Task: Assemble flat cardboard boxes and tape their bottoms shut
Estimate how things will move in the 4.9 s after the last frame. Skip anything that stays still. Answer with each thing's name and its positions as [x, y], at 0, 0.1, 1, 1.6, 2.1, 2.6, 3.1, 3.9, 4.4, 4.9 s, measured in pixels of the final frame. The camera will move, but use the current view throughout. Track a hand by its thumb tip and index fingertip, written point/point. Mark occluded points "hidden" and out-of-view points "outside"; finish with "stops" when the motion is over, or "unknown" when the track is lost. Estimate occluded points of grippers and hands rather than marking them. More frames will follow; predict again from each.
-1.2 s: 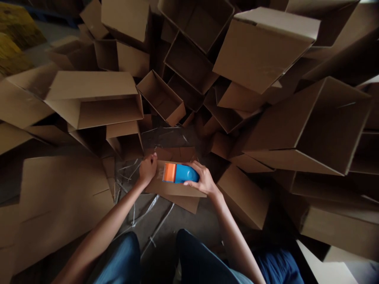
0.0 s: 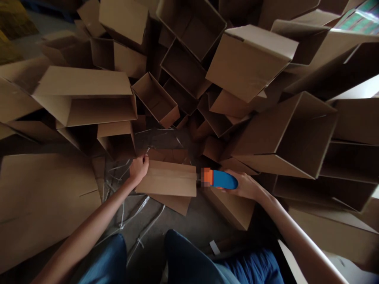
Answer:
blue and orange tape dispenser: [218, 179] [227, 182] [233, 185] [222, 182] [207, 180] [205, 182] [212, 187] [229, 189] stops
left hand: [146, 155]/[147, 159] [147, 155]/[147, 159] [147, 156]/[147, 160] [147, 157]/[147, 159] [147, 157]/[147, 159] [154, 157]/[153, 161] [155, 157]/[151, 162] [154, 157]/[151, 161] [154, 153]/[152, 159] [161, 156]/[162, 154]
right hand: [224, 189]/[221, 174] [232, 190]/[227, 175] [238, 191]/[234, 175] [229, 189]/[225, 178] [215, 189]/[212, 178] [206, 190]/[206, 176] [198, 186]/[196, 180] [203, 166]/[203, 154] [163, 159]/[163, 147] [184, 155]/[185, 142]

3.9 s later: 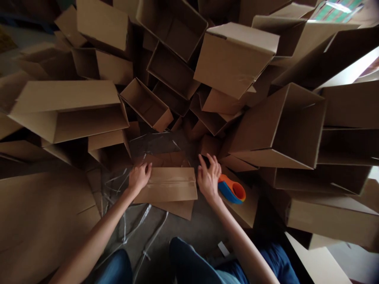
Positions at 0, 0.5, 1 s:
left hand: [151, 165]/[149, 169] [151, 160]/[150, 167] [158, 162]/[159, 161]
right hand: [203, 168]/[201, 157] [161, 165]/[159, 154] [182, 159]/[181, 145]

